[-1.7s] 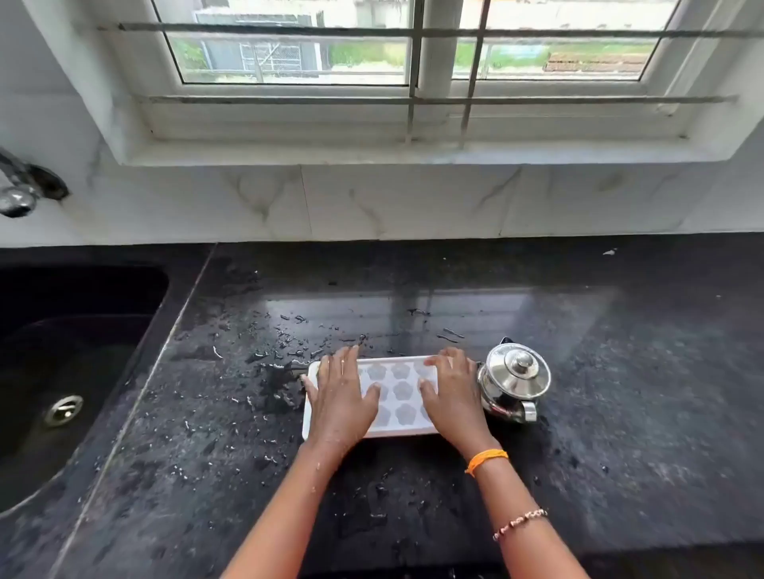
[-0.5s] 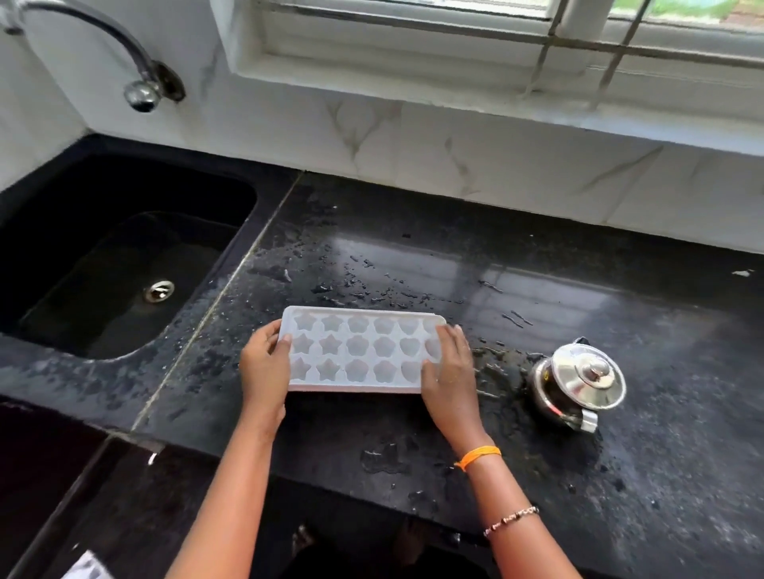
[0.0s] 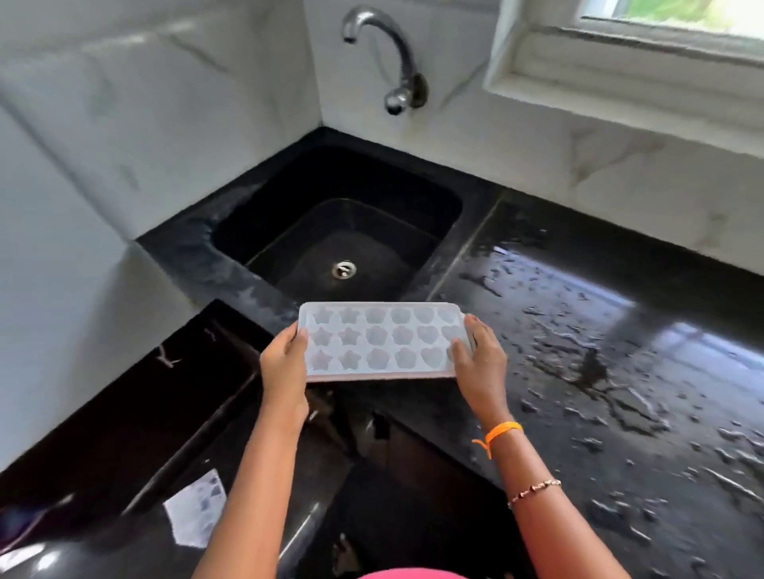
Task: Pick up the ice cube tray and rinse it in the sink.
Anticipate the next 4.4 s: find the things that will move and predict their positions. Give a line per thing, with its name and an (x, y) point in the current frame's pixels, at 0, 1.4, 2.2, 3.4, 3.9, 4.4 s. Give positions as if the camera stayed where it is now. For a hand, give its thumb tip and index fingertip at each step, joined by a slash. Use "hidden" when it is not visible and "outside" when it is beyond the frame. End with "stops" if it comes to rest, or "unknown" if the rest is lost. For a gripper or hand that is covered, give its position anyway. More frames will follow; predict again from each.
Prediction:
white ice cube tray: (384, 341) (323, 180) (340, 174) (356, 150) (348, 146) (340, 144)
round chrome tap knob: (396, 101) (396, 101) (385, 95) (370, 93) stops
left hand: (307, 329)/(314, 320) (277, 158)/(290, 158) (301, 154)/(315, 154) (317, 132)/(330, 130) (309, 133)/(319, 131) (296, 133)/(306, 131)
right hand: (460, 344)/(461, 319) (361, 119)/(367, 101) (386, 128)/(377, 115) (340, 137)/(337, 130) (335, 135)/(336, 133) (329, 134)/(340, 130)

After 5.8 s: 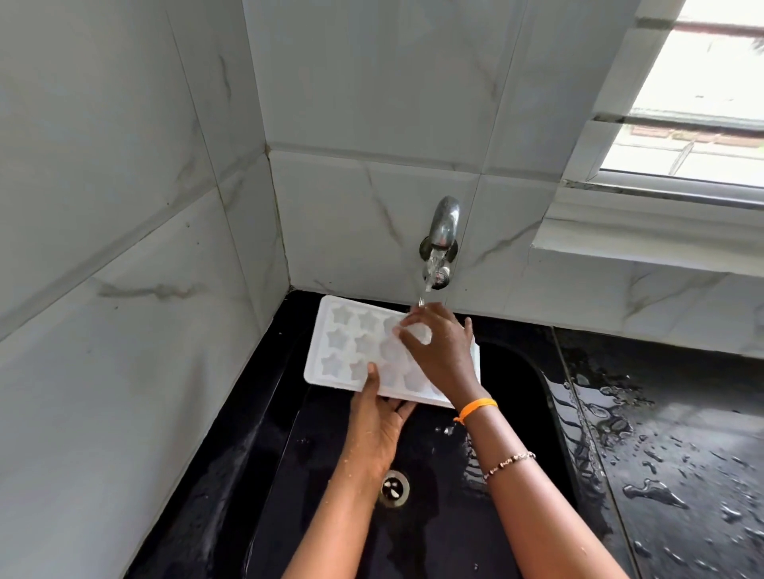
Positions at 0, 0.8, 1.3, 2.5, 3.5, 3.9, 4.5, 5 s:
white ice cube tray: (394, 352) (378, 345) (370, 355) (350, 356) (402, 340) (414, 333) (427, 342) (438, 348)
left hand: (377, 362)/(389, 349) (399, 361)/(387, 342) (402, 380)/(387, 354) (379, 373)/(362, 350) (345, 350)/(401, 334) (352, 343)/(403, 322) (359, 336)/(405, 325) (365, 347)/(421, 331)
right hand: (397, 327)/(402, 325) (401, 343)/(394, 325) (414, 338)/(410, 322) (412, 355)/(417, 340) (425, 344)/(430, 325) (429, 345)/(430, 330) (416, 351)/(414, 332) (407, 342)/(400, 338)

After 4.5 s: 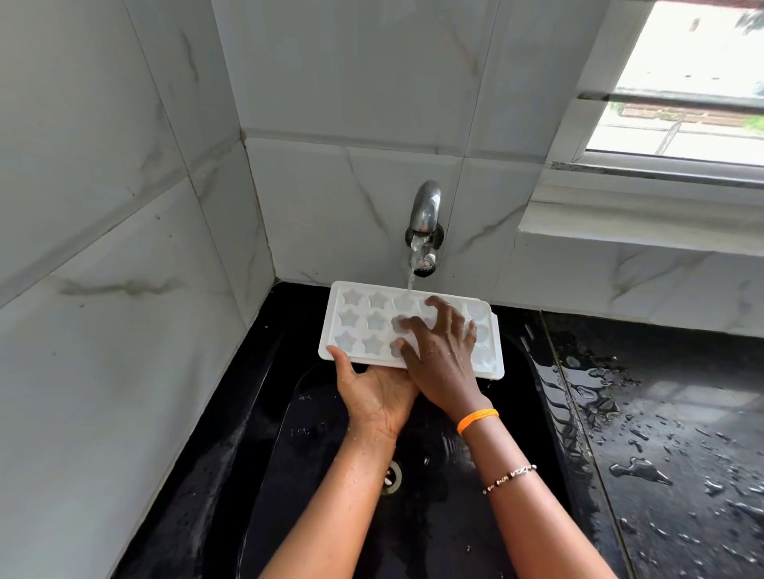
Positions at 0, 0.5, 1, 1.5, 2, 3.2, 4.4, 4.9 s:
white ice cube tray: (412, 331) (424, 337) (441, 341) (440, 338) (439, 337) (384, 323) (348, 333) (367, 328)
left hand: (341, 327)/(390, 315) (349, 338)/(406, 319) (359, 339)/(432, 328) (358, 332)/(425, 325) (357, 331)/(428, 326) (337, 335)/(380, 316) (380, 361)/(360, 327) (392, 364)/(379, 326)
right hand: (402, 340)/(399, 321) (391, 332)/(386, 327) (382, 328)/(374, 319) (369, 343)/(372, 342) (394, 337)/(375, 330) (441, 375)/(407, 342) (426, 395)/(406, 351) (400, 377)/(398, 343)

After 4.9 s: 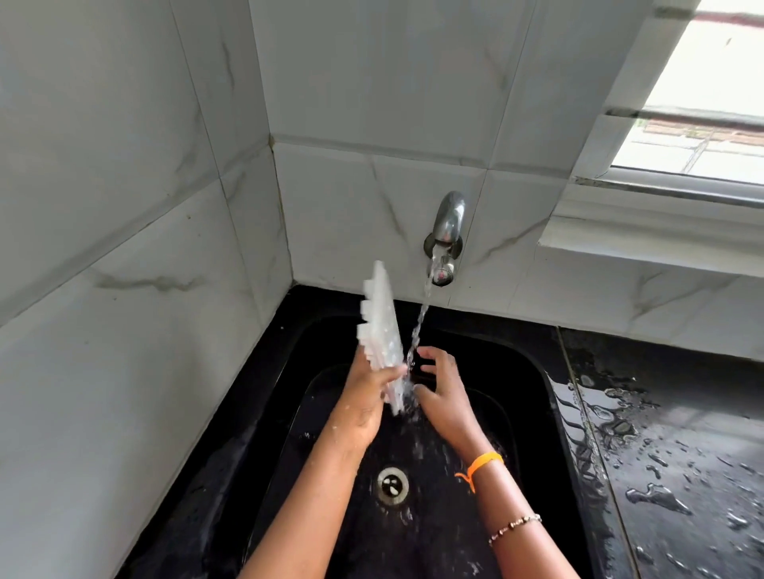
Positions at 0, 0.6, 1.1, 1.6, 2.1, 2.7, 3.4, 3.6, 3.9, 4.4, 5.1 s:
white ice cube tray: (383, 334) (396, 348) (437, 328) (428, 329) (403, 333) (421, 351) (405, 376) (412, 373) (406, 363) (422, 353) (493, 445)
left hand: (407, 371)/(395, 332) (467, 304)/(434, 281) (407, 314)/(393, 294) (388, 297)/(414, 298) (352, 318)/(370, 308) (377, 330)/(395, 321) (416, 348)/(410, 330) (419, 345)/(412, 326) (413, 341)/(406, 323) (444, 363)/(420, 335) (530, 453)/(503, 408)
right hand: (415, 385)/(413, 351) (413, 371)/(401, 353) (439, 353)/(433, 334) (400, 362)/(412, 318) (419, 351)/(433, 330) (395, 335)/(401, 305) (453, 286)/(436, 273) (460, 293)/(430, 264) (447, 294)/(439, 265) (465, 351)/(449, 321) (511, 451)/(500, 428)

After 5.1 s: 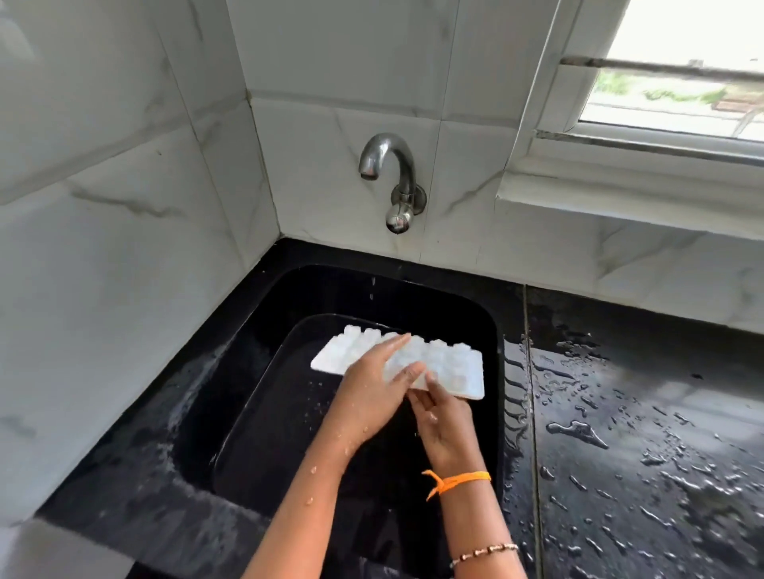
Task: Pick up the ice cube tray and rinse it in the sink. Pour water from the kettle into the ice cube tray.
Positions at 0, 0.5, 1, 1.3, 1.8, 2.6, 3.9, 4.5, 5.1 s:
white ice cube tray: (403, 362) (408, 373) (642, 537) outside outside outside outside outside outside
left hand: (422, 361)/(412, 328) (426, 415)/(425, 392) outside/(624, 558) outside outside outside outside outside outside
right hand: (426, 372)/(425, 356) (453, 397)/(439, 375) (604, 559)/(599, 530) outside outside outside outside outside outside

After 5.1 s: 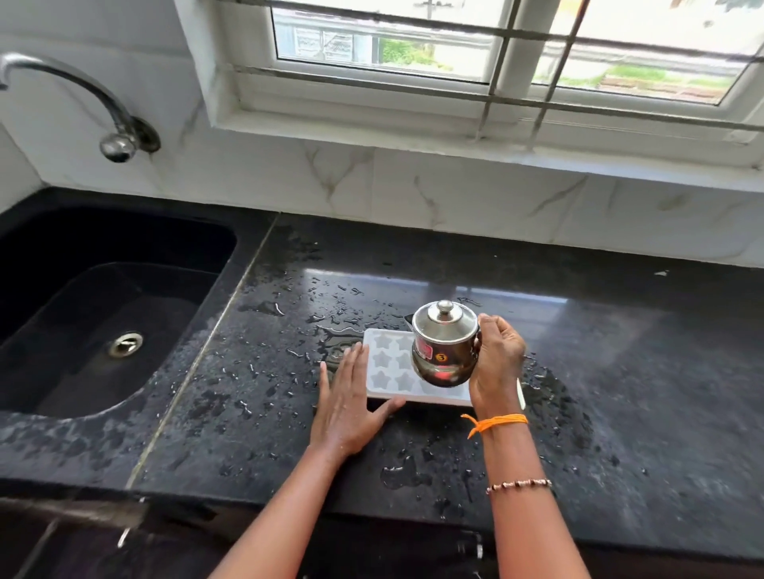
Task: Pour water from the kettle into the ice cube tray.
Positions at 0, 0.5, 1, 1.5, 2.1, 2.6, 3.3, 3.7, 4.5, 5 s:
small steel kettle with lid: (444, 344) (438, 340) (430, 337) stops
right hand: (478, 315)/(480, 329) (464, 306)/(470, 323) (453, 300)/(458, 317) (451, 297)/(454, 311) (448, 301)/(451, 313) (444, 299)/(445, 312) (446, 295)/(444, 312) stops

